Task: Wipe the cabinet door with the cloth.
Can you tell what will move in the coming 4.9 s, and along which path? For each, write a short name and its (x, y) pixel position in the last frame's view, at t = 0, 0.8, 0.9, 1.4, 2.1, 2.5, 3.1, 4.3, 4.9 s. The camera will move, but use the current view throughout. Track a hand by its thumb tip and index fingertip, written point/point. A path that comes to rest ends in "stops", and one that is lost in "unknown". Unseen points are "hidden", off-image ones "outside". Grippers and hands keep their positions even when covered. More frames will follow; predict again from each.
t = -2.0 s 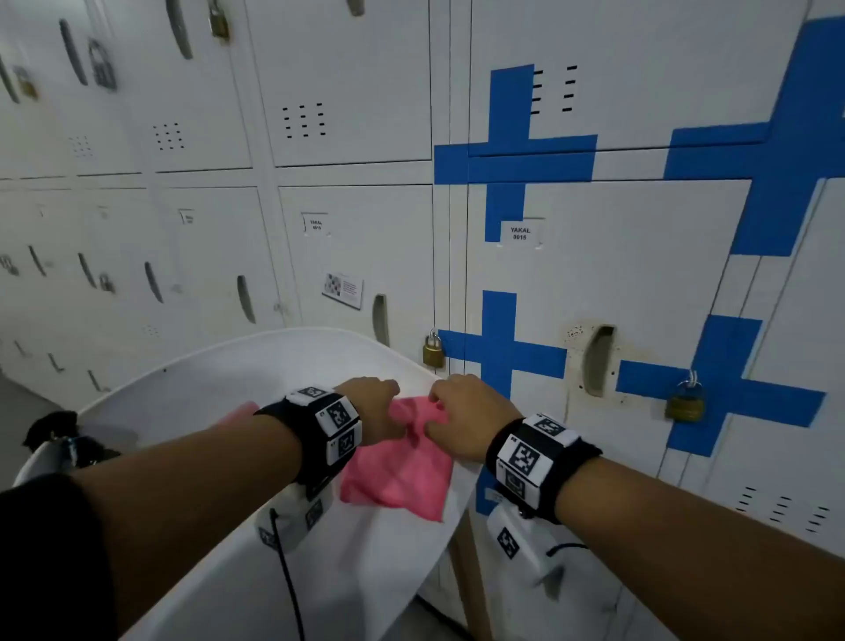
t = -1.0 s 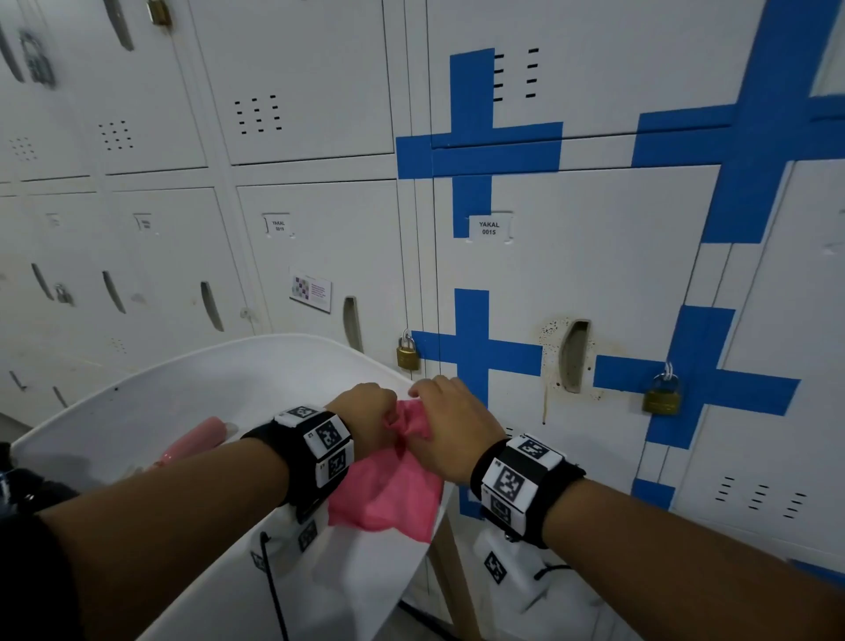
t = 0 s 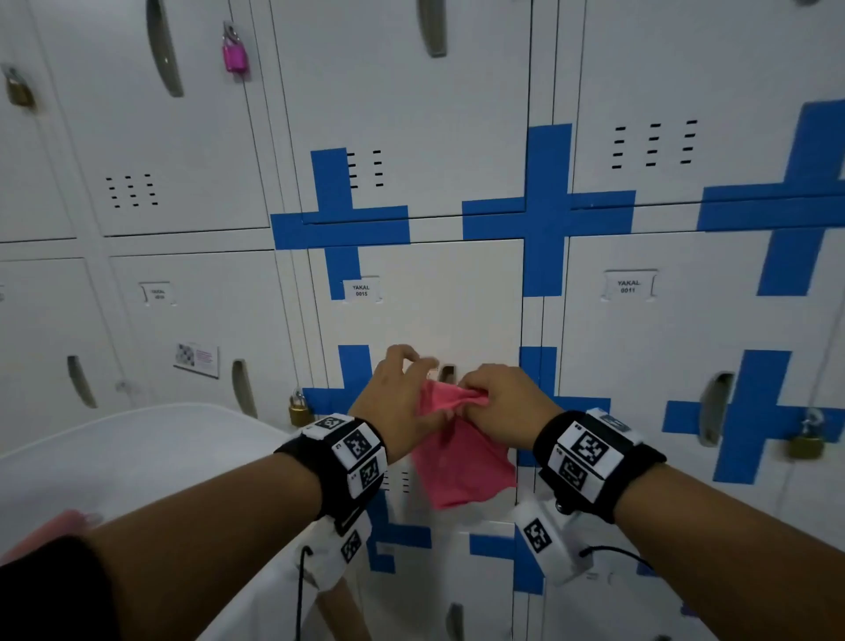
pink cloth: (459, 452) (492, 379) (490, 366) (488, 331) (465, 369) (462, 412) (474, 366) (455, 361) (468, 422)
left hand: (453, 412)/(436, 370) (465, 364)/(462, 373) (452, 360)/(456, 356) (415, 396)/(411, 329) (377, 394)/(405, 327) (383, 391)/(403, 325) (381, 403)/(404, 337) (401, 438)/(416, 368) (396, 437)/(415, 378)
right hand: (459, 402)/(464, 413) (465, 420)/(460, 383) (465, 404)/(462, 366) (471, 364)/(468, 325) (451, 401)/(426, 359) (449, 457)/(420, 421) (476, 394)/(458, 352) (445, 376)/(456, 341) (476, 458)/(452, 413)

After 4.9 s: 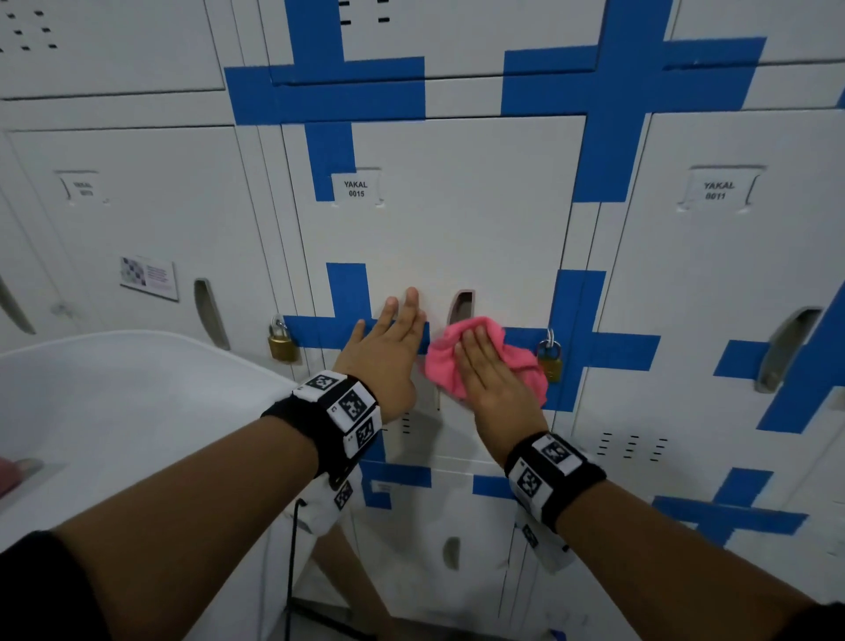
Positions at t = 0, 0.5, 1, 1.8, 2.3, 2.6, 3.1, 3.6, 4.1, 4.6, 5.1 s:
pink cloth: (483, 359) (478, 328) (476, 310) (459, 307) (437, 366) (454, 396) (490, 366) (488, 375) (501, 332) (482, 340) (490, 359)
left hand: (399, 376)/(422, 307) (382, 370)/(420, 309) (380, 369)/(419, 305) (376, 330)/(416, 270) (374, 337)/(399, 274) (363, 337)/(399, 277) (368, 343)/(401, 280) (378, 343)/(406, 281) (378, 350)/(407, 290) (376, 357)/(406, 291) (377, 360)/(407, 296)
right hand: (490, 400)/(465, 348) (484, 344)/(489, 302) (473, 349)/(464, 292) (444, 335)/(465, 281) (424, 405)/(389, 377) (446, 435)/(407, 414) (470, 413)/(448, 397) (469, 413)/(442, 381) (483, 357)/(463, 323) (465, 369)/(443, 335) (478, 381)/(483, 346)

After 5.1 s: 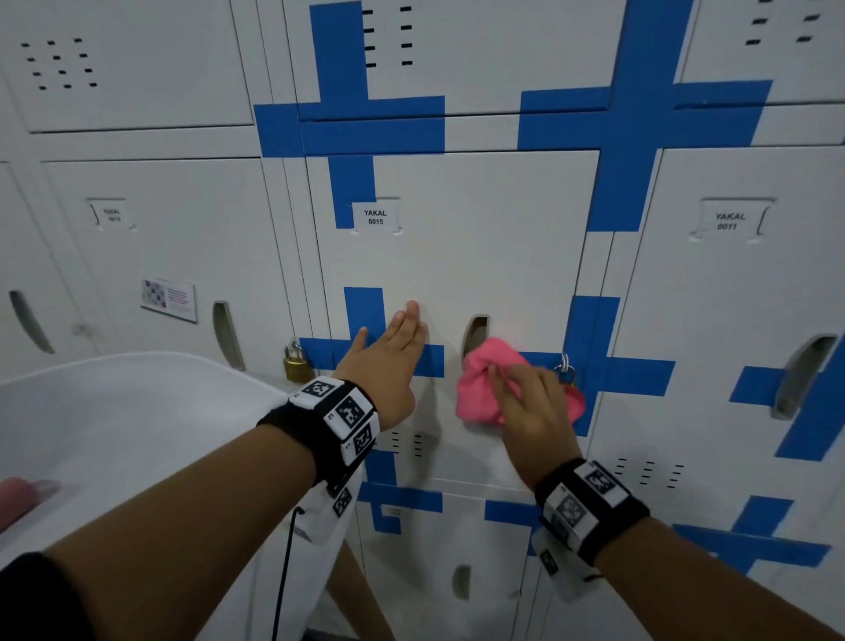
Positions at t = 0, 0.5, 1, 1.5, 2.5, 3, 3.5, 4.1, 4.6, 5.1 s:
pink cloth: (504, 383) (475, 372) (469, 384) (461, 356) (510, 336) (500, 402) (474, 352) (466, 396) (526, 340) (487, 410)
left hand: (393, 384)/(422, 319) (389, 384)/(423, 320) (391, 385)/(422, 319) (389, 385)/(423, 320) (408, 375)/(444, 303) (401, 365)/(441, 298) (410, 366)/(442, 300) (403, 367)/(440, 300) (395, 364)/(442, 299) (389, 363)/(441, 299)
right hand: (493, 405)/(498, 370) (468, 404)/(460, 356) (452, 405)/(460, 372) (453, 381)/(461, 331) (511, 330)/(497, 318) (490, 428)/(486, 387) (458, 382)/(468, 339) (469, 408)/(467, 399) (528, 351)/(535, 319) (474, 437)/(476, 398)

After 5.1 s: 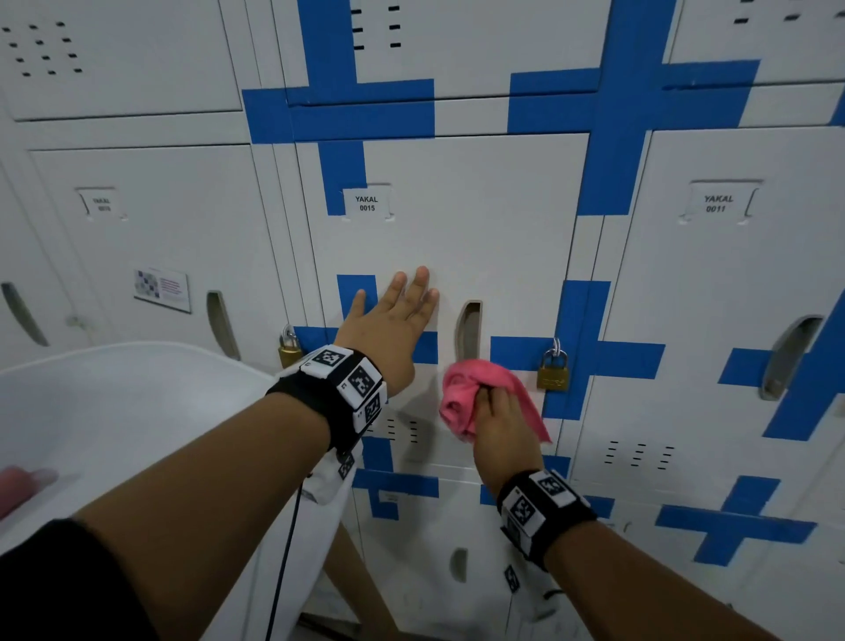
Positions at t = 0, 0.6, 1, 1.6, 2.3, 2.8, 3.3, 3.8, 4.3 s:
pink cloth: (481, 395) (478, 297) (465, 360) (469, 304) (487, 314) (487, 399) (456, 328) (471, 368) (473, 394)
left hand: (383, 350)/(434, 285) (384, 347)/(437, 280) (384, 347)/(432, 264) (387, 314)/(410, 290) (397, 327)/(422, 274) (384, 341)/(408, 279) (384, 343)/(409, 279) (378, 344)/(407, 280) (371, 346)/(406, 280)
right hand: (469, 422)/(471, 384) (467, 329)/(481, 291) (464, 392)/(454, 360) (454, 346)/(453, 304) (478, 352)/(483, 306) (482, 438)/(476, 400) (445, 364)/(459, 318) (460, 394)/(464, 369) (469, 393)/(462, 395)

